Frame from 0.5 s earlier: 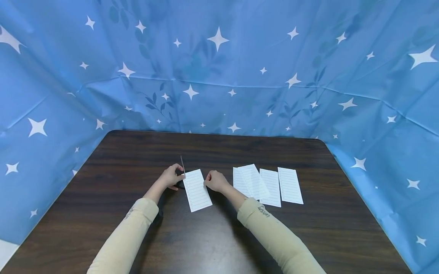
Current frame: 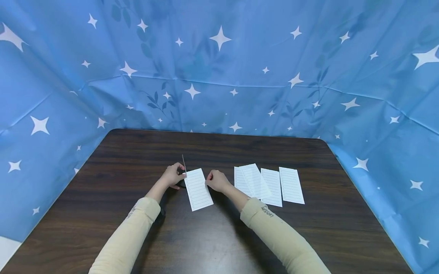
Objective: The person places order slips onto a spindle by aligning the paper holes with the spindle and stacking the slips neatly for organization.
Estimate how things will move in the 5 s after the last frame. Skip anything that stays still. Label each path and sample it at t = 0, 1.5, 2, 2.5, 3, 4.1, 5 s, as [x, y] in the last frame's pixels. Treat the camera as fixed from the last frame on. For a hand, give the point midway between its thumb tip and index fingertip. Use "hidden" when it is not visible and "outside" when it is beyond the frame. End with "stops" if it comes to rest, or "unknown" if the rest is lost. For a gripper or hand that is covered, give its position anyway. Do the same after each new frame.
right hand: [211, 183] [226, 184] [237, 181] [248, 178] [258, 177] [259, 178] [257, 172]

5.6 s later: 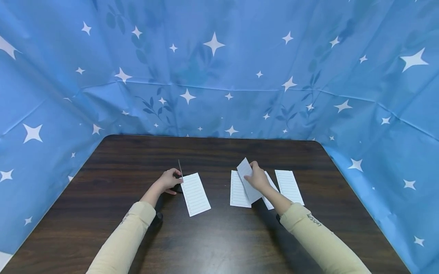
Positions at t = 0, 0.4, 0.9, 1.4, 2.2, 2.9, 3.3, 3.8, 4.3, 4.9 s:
white lined order slip: [250, 181] [248, 179] [248, 180] [248, 178] [240, 179] [231, 181] [222, 183] [208, 181] [201, 178] [196, 173]
left hand: [185, 179] [184, 179] [181, 178] [180, 180] [176, 183] [181, 184] [184, 181] [187, 169] [188, 169] [179, 161]
right hand: [251, 172] [250, 171] [252, 170] [249, 170] [241, 170] [231, 172] [221, 174] [207, 172] [200, 170] [197, 164]

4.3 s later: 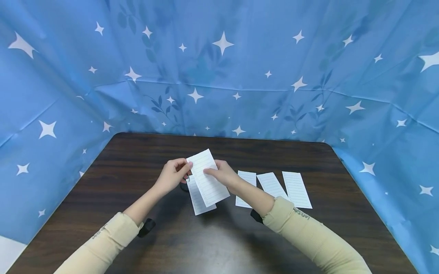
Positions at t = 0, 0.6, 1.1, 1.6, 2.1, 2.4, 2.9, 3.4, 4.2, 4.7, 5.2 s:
white lined order slip: [208, 177] [203, 173] [202, 167] [199, 169] [199, 170] [199, 170] [198, 170] [199, 171] [200, 173] [199, 177] [198, 180]
left hand: [195, 168] [186, 160] [184, 156] [188, 157] [187, 157] [187, 157] [187, 156] [187, 157] [187, 160] [187, 163] [187, 166]
right hand: [206, 169] [204, 163] [202, 159] [199, 161] [199, 163] [199, 163] [199, 164] [199, 164] [202, 169] [207, 178] [211, 183]

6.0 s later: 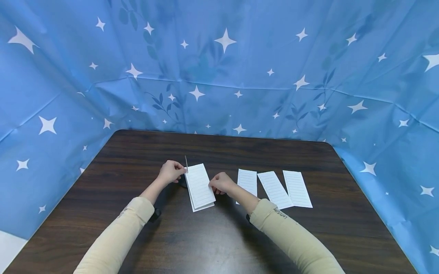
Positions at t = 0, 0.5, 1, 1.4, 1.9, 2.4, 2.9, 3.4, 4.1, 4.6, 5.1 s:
right hand: [213, 188] [214, 191] [214, 193] [215, 193] [214, 191] [213, 190] [219, 188] [228, 190] [239, 190] [247, 187] [254, 183]

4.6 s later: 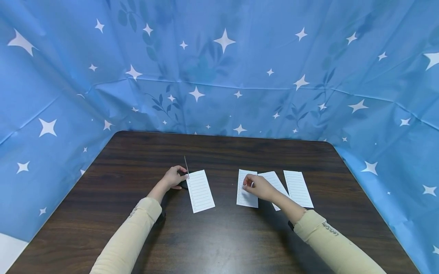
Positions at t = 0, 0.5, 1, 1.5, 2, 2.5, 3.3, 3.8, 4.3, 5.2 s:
white lined order slip: [247, 190] [247, 190] [247, 190] [247, 190] [247, 188] [247, 189] [245, 190] [242, 187] [239, 183] [236, 180]
right hand: [248, 187] [255, 184] [255, 181] [252, 184] [251, 186] [250, 186] [245, 187] [245, 181] [243, 176] [241, 174]

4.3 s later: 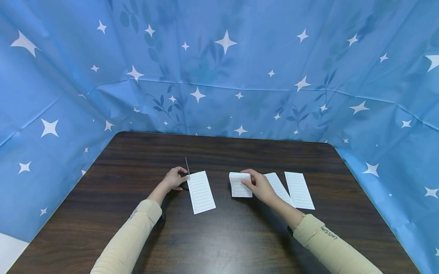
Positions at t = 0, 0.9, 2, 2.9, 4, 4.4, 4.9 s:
white lined order slip: [241, 184] [238, 181] [227, 183] [213, 177] [199, 171] stops
left hand: [190, 175] [190, 175] [187, 174] [186, 167] [186, 154] stops
right hand: [244, 177] [242, 175] [232, 168] [218, 169] [204, 162] stops

